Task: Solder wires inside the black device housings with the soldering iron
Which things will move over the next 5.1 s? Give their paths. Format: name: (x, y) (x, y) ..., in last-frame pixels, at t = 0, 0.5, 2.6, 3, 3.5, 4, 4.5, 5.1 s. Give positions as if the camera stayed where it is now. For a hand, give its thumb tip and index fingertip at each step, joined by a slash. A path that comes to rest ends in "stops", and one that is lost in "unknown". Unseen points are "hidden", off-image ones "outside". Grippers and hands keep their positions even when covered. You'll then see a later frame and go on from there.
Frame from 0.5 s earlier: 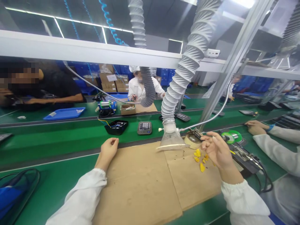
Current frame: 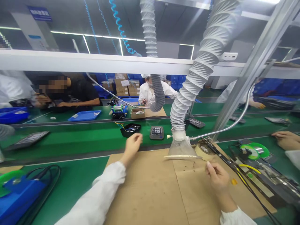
right hand: (207, 163)/(207, 172) (190, 171)/(194, 179) unknown

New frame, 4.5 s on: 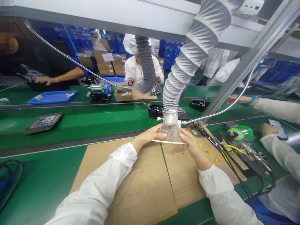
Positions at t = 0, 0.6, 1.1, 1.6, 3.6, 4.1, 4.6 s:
left hand: (167, 136)/(171, 126) (146, 138)/(145, 136) (149, 155)/(142, 139) (167, 150)/(168, 152) (176, 145)/(175, 146) (178, 146)/(180, 143) (176, 143)/(177, 144)
right hand: (180, 133)/(176, 127) (190, 147)/(188, 149) (164, 154)/(163, 153) (165, 136)/(165, 139) (173, 139)/(167, 140) (168, 141)/(166, 139) (166, 139)/(165, 141)

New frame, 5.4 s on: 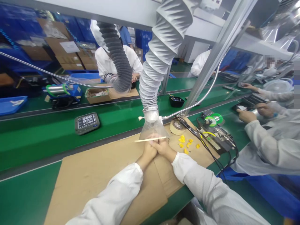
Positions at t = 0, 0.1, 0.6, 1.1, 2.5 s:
black soldering iron: (187, 126) (187, 126) (187, 126) (187, 126) (297, 164)
left hand: (160, 137)/(159, 141) (159, 137)/(159, 141) (158, 137)/(159, 140) (158, 137)/(158, 141) (160, 138)/(157, 147)
right hand: (148, 142)/(146, 139) (148, 142)/(146, 139) (151, 139)/(146, 140) (148, 140)/(145, 138) outside

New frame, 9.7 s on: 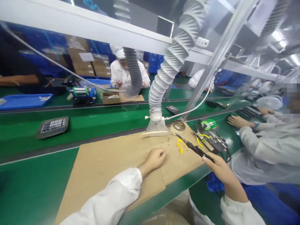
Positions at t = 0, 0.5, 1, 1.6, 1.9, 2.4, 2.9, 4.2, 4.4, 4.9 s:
black soldering iron: (195, 149) (191, 151) (191, 150) (193, 148) (203, 146) (203, 145) (203, 145) (192, 145) (190, 144) (188, 145)
right hand: (201, 156)/(203, 161) (201, 163)/(197, 173) (199, 161)/(195, 170) (200, 159)/(197, 169) (208, 158)/(203, 169) (207, 158)/(203, 168) (206, 158)/(202, 167) (195, 151)/(190, 157) (193, 151)/(188, 156) (191, 151)/(186, 155)

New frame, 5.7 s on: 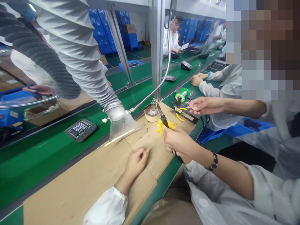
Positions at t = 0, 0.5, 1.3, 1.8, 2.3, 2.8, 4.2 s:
right hand: (168, 126)/(168, 133) (171, 128)/(170, 136) (169, 129)/(168, 136) (170, 130)/(168, 137) (168, 132)/(169, 137) stops

